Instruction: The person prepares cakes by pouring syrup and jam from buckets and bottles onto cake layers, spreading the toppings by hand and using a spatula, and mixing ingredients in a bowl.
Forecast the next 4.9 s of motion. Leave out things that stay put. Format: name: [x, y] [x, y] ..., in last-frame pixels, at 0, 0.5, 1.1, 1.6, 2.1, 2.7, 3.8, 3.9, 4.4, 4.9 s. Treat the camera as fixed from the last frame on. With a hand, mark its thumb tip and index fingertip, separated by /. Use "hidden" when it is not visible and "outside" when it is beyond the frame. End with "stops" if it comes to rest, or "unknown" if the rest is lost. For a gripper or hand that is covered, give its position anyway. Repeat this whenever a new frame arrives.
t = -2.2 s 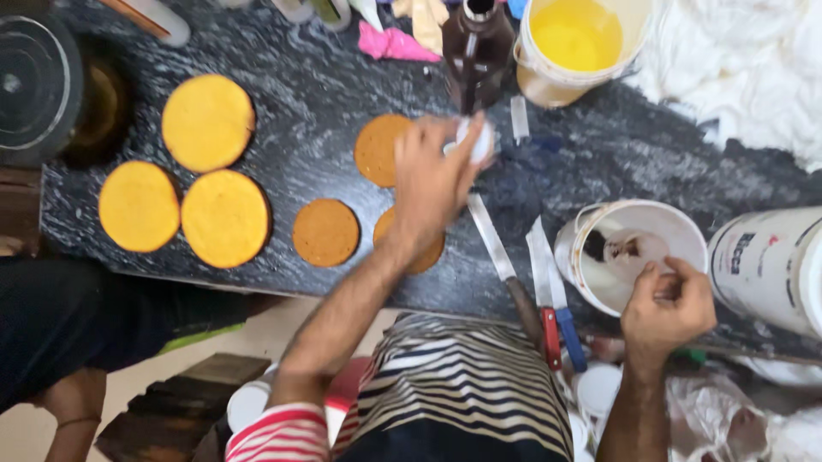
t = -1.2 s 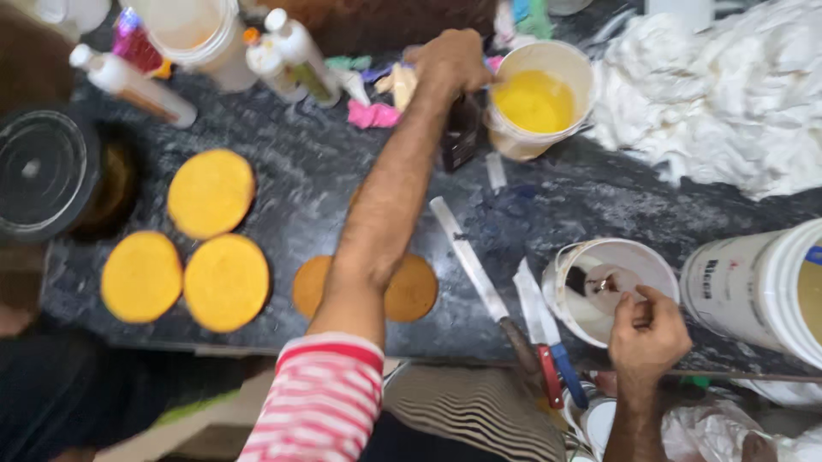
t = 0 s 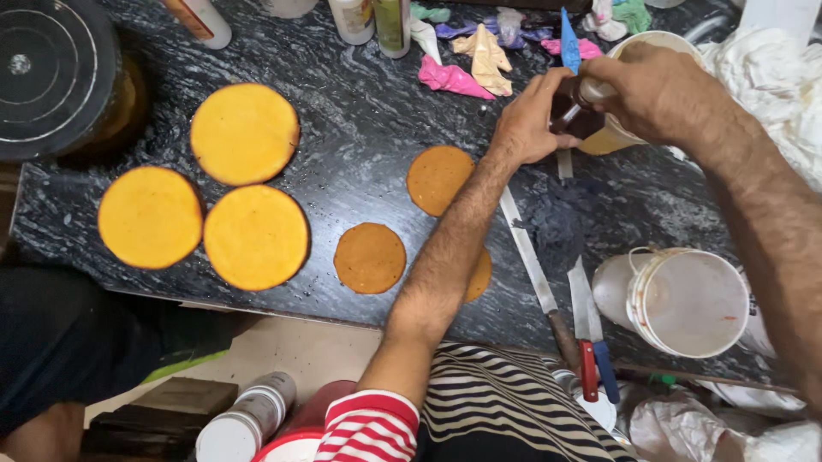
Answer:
dark brown syrup bottle: [574, 113] [570, 113] [554, 115] [539, 13] [568, 108] stops
white bottle cap: [593, 90] [597, 79] [576, 91] hidden hidden hidden hidden hidden hidden hidden
small white mixing bucket: [678, 302] [678, 302] [678, 302] [678, 302] [668, 314] [667, 295] [595, 302] [597, 302] [587, 292] [590, 287]
clear plastic cup: hidden hidden hidden [678, 274] [644, 307] [651, 310] [593, 308] [587, 302] [576, 297] [589, 299]
left hand: [577, 143]/[570, 71] [580, 143]/[568, 72] [573, 142]/[543, 83] [586, 41]/outside [637, 318]/[643, 269] [634, 326]/[626, 270] [571, 345]/[558, 285] [571, 348]/[558, 286] [569, 339]/[553, 282] [568, 330]/[545, 273]
right hand: [592, 103]/[588, 66] [575, 93]/[621, 78] [601, 138]/[669, 98] [772, 415]/[787, 396] [653, 312]/[661, 299] [670, 308]/[661, 293] [613, 306]/[610, 289] [605, 299]/[603, 281] [593, 292]/[586, 275] [612, 302]/[611, 283]

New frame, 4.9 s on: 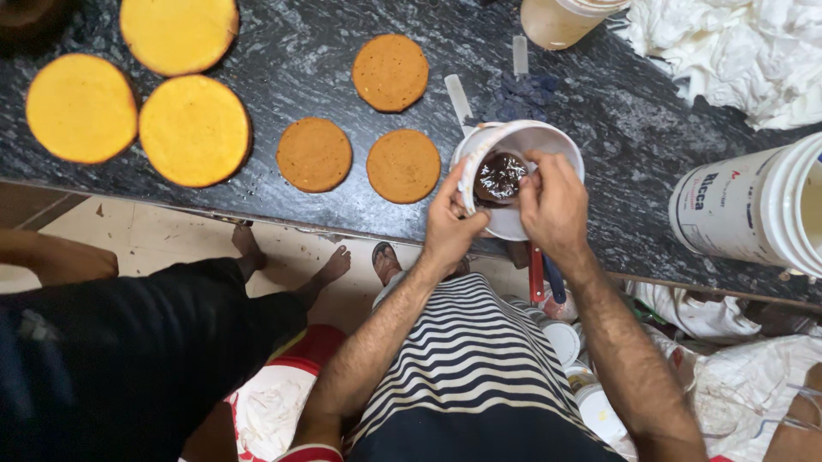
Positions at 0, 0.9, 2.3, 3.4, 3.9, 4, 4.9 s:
small white mixing bucket: [519, 178] [528, 185] [555, 235] [589, 243] [599, 260] [598, 259] [609, 238]
clear plastic cup: [503, 175] [516, 188] [601, 220] [730, 255] [658, 248] [626, 253] [785, 259]
left hand: [488, 216]/[467, 158] [495, 228]/[490, 167] [522, 268]/[514, 207] [571, 269]/[561, 209] [576, 288]/[589, 225] [575, 291]/[591, 230] [597, 267]/[595, 207]
right hand: [528, 179]/[527, 157] [522, 179]/[518, 162] [604, 254]/[604, 240] [709, 279]/[740, 275] [641, 272]/[651, 250] [629, 254]/[637, 235] [744, 281]/[785, 280]

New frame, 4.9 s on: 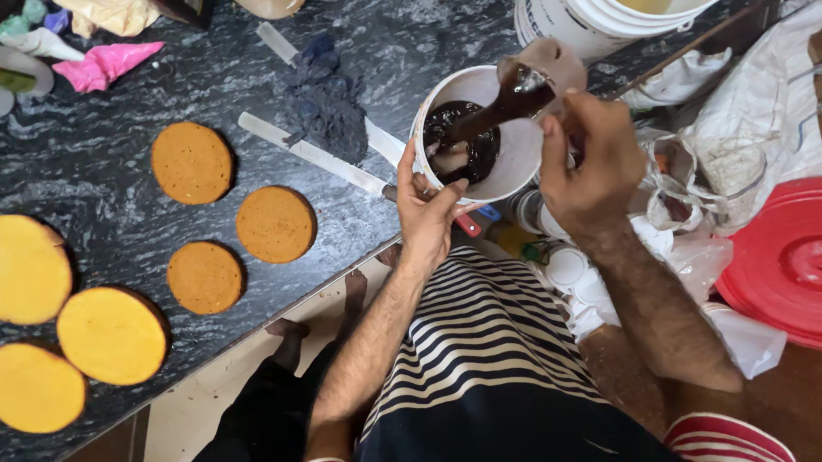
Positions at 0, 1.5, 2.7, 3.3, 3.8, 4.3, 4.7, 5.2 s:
small white mixing bucket: [478, 135] [492, 128] [476, 126] [463, 124] [467, 131] [474, 123] [456, 120] [461, 121]
clear plastic cup: [539, 80] [624, 46] [467, 118] outside [463, 115] [466, 126] [515, 49] [502, 69]
left hand: [461, 188]/[419, 136] [469, 182]/[426, 130] [461, 185]/[418, 129] [449, 180]/[405, 128] [456, 196]/[417, 136] [462, 187]/[420, 131] [447, 177]/[400, 132] [449, 184]/[405, 136]
right hand: [547, 116]/[567, 93] [627, 97]/[643, 60] [483, 125]/[475, 101] [574, 102]/[567, 67] [466, 129]/[454, 113] [477, 128]/[472, 105] [552, 62]/[554, 23] [536, 111]/[526, 111]

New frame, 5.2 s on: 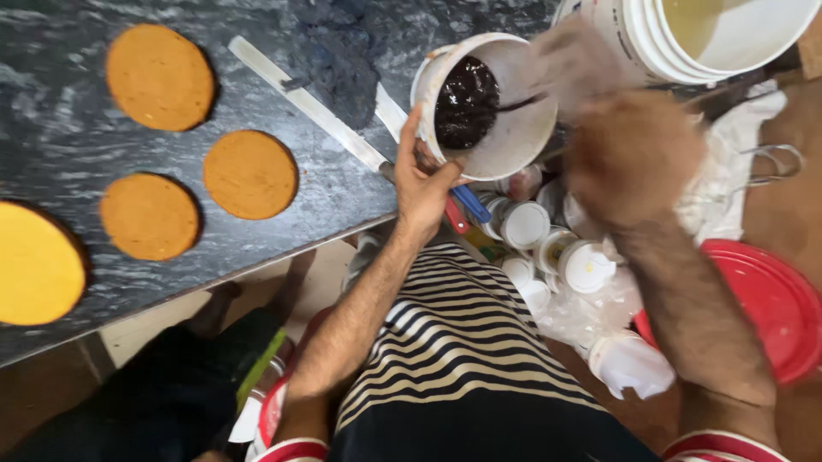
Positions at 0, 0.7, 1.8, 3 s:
small white mixing bucket: [485, 107] [505, 110] [502, 110] [484, 103]
clear plastic cup: [575, 64] [492, 112] [498, 98] [585, 59]
left hand: [457, 169]/[423, 107] [482, 168]/[456, 103] [471, 170]/[442, 106] [454, 166]/[422, 101]
right hand: [595, 118]/[589, 116] [495, 112]/[494, 95] [513, 142]/[511, 118] [609, 82]/[631, 43]

